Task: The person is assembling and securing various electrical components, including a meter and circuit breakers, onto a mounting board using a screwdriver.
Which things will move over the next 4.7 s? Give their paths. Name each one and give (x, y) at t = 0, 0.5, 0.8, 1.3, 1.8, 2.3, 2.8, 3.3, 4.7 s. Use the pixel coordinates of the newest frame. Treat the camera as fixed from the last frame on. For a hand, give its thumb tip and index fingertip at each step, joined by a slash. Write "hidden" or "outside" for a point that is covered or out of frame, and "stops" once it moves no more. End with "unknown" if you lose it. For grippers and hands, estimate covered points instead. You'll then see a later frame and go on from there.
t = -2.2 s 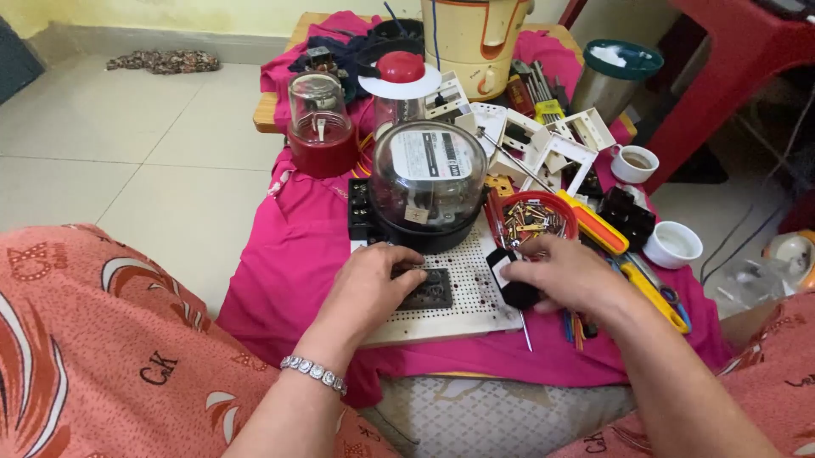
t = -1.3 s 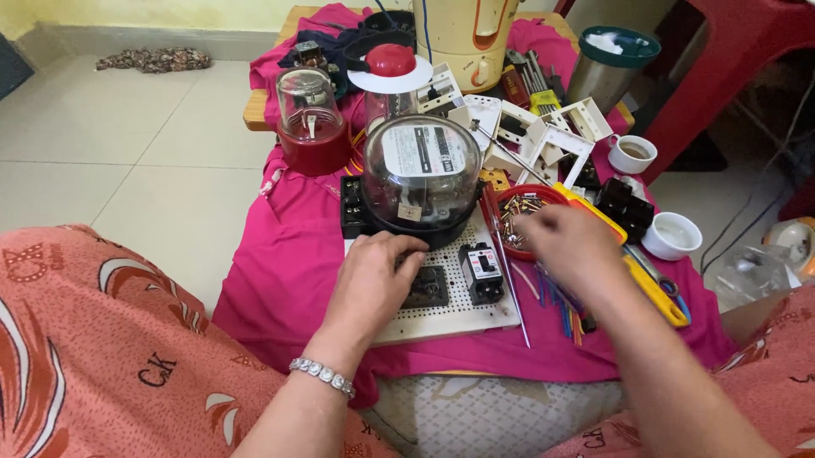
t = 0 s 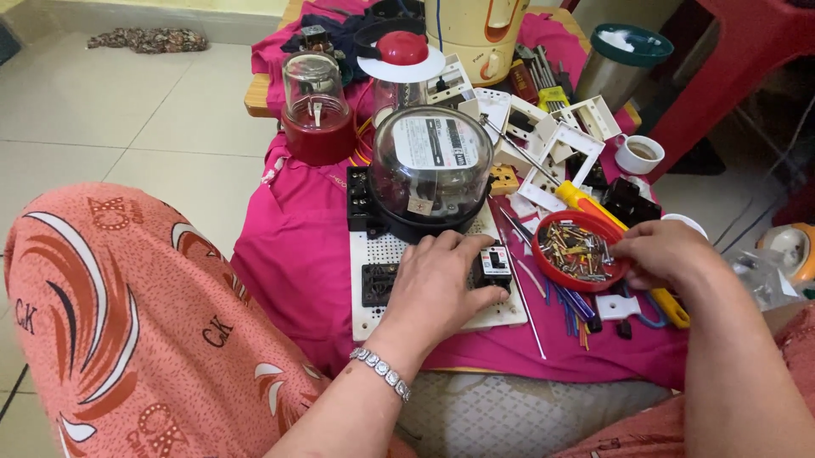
red bowl of screws: (579, 251) (561, 248) stops
yellow socket cover: (503, 179) (503, 179) (503, 179) (501, 163) (527, 167) (530, 201) (407, 253) (407, 260) (406, 264)
left hand: (499, 295)/(487, 241) (503, 293)/(486, 240) (515, 271)/(475, 234) (518, 261)/(474, 235) (518, 260)/(481, 236) (460, 262)/(438, 225) (390, 290)/(383, 235) (391, 296)/(386, 241) (398, 297)/(388, 241)
right hand: (619, 251)/(616, 253) (551, 204)/(550, 200) (510, 188)/(518, 181) (494, 169)/(535, 194) (546, 168)/(567, 162) (583, 216)/(564, 183) (443, 288)/(448, 235) (455, 282)/(449, 235) (446, 290)/(427, 248)

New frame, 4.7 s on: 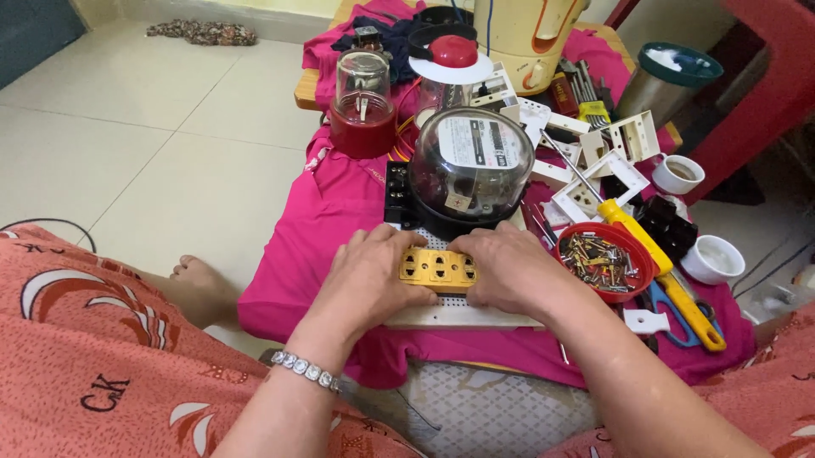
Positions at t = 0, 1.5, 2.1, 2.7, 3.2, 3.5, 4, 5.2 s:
yellow socket cover: (439, 268) (441, 272) (451, 278) (464, 278) (454, 276) stops
left hand: (426, 301)/(420, 243) (432, 300)/(424, 252) (459, 314)/(449, 247) (466, 316)/(467, 250) (456, 319)/(451, 245) (447, 313)/(443, 244) stops
right hand: (475, 297)/(458, 253) (603, 226)/(599, 225) (646, 261)/(645, 260) (654, 262)/(621, 256) (649, 257)/(631, 254) (639, 268)/(616, 254) (649, 279)/(625, 273) (634, 253)/(627, 250)

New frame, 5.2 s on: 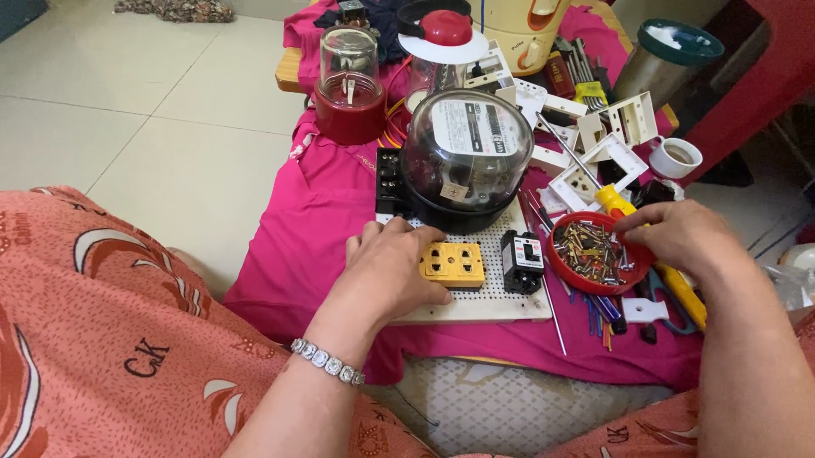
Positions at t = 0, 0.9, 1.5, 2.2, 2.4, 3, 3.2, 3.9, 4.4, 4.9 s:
small metal screw: hidden hidden hidden hidden hidden hidden hidden (530, 205) (454, 262) (448, 261)
right hand: (628, 238)/(621, 235) (626, 235)/(603, 231) (596, 239)/(602, 241) (598, 240)/(608, 241) (597, 239)/(607, 244) (598, 238)/(609, 242) (588, 237)/(605, 246) (544, 213)/(541, 210) (468, 260)/(470, 269) (452, 263)/(457, 261)

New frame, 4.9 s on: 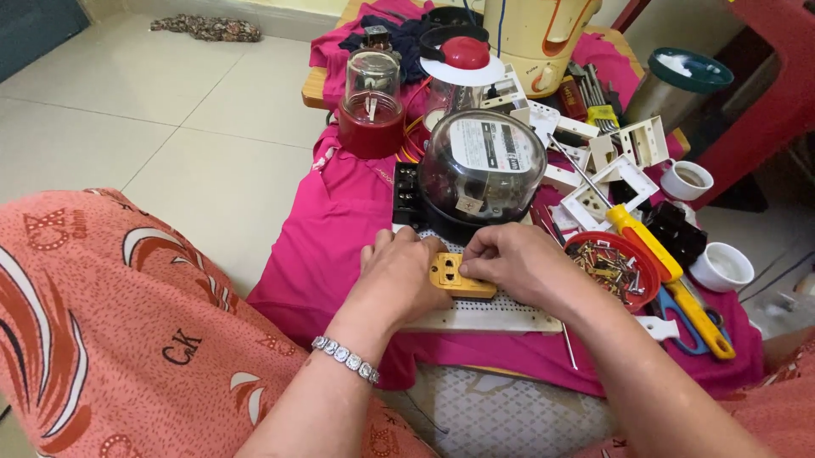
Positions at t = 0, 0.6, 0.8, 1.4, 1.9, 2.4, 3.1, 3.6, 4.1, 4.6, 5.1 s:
left hand: (451, 302)/(439, 251) (439, 302)/(440, 249) (439, 303)/(440, 249) (441, 303)/(438, 250) (439, 306)/(439, 250) (441, 303)/(438, 249) (440, 305)/(440, 250) (440, 305)/(439, 251) (441, 306)/(439, 250) (442, 305)/(440, 250) (435, 310)/(437, 247)
right hand: (465, 273)/(469, 271) (647, 244)/(649, 246) (628, 252)/(626, 254) (620, 252)/(616, 249) (614, 247)/(617, 244) (605, 253)/(619, 251) (595, 257)/(619, 257) (593, 254)/(610, 263) (619, 233)/(626, 242) (620, 236)/(613, 232) (605, 218)/(599, 208)

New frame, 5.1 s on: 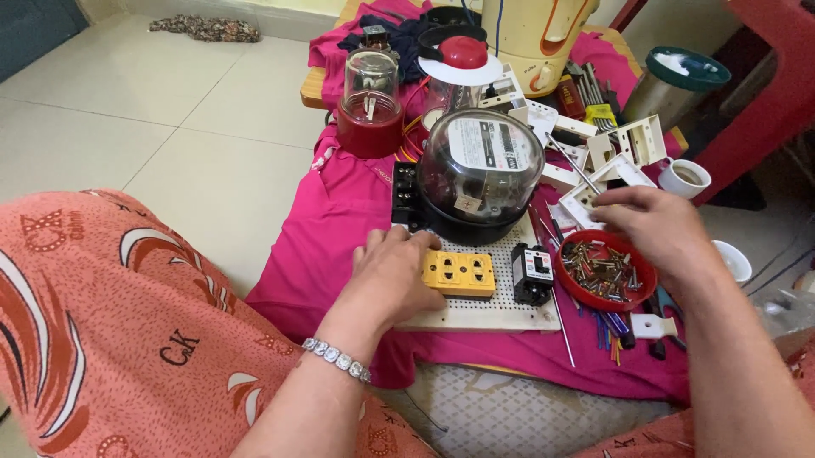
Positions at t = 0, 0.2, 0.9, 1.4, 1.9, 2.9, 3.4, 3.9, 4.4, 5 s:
large yellow and red screwdriver: (591, 186) (591, 186) (591, 186) (591, 186) (591, 186) (591, 186) (646, 209) (689, 170) (731, 144) hidden
small metal screw: (591, 207) (495, 225) (432, 262) (433, 263) hidden hidden hidden hidden hidden hidden
left hand: (433, 309)/(434, 245) (425, 301)/(419, 248) (430, 298)/(416, 249) (428, 298)/(415, 248) (411, 302)/(407, 247) (434, 264)/(425, 252) (431, 264)/(423, 254) (434, 264)/(425, 252) (443, 240)/(422, 226) (466, 221)/(477, 194)
right hand: (603, 215)/(597, 206) (504, 235)/(500, 221) (437, 263)/(436, 261) (455, 269)/(441, 269) (455, 274)/(438, 274) (598, 209)/(597, 208) (635, 240)/(648, 233) (695, 183)/(699, 188) (723, 170)/(699, 171) (655, 156)/(643, 154)

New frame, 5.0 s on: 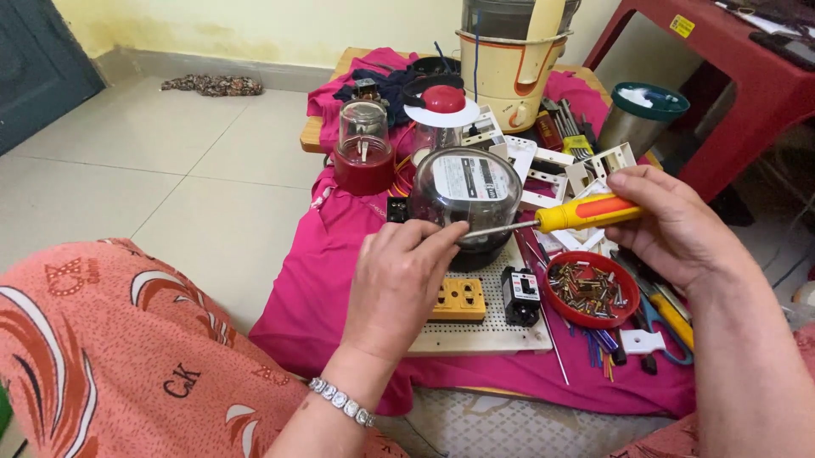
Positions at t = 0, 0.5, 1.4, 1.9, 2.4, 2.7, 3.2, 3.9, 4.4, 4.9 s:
large yellow and red screwdriver: (550, 219) (490, 181) (453, 181) (444, 185) (442, 185) (445, 187) (455, 195) (450, 201) (463, 188) (466, 193)
left hand: (449, 250)/(458, 224) (427, 258)/(430, 244) (432, 262)/(440, 248) (430, 270)/(435, 253) (443, 299)/(433, 259) (432, 322)/(427, 273) (430, 323)/(421, 277) (430, 327)/(421, 278) (417, 327)/(410, 275) (440, 302)/(429, 282)
right hand: (622, 182)/(612, 180) (455, 217)/(446, 209) (443, 223)/(437, 225) (440, 231)/(440, 231) (440, 240)/(434, 234) (440, 241)/(432, 230) (448, 244)/(447, 235) (438, 256)/(435, 253) (434, 251)/(442, 251) (430, 255)/(441, 254)

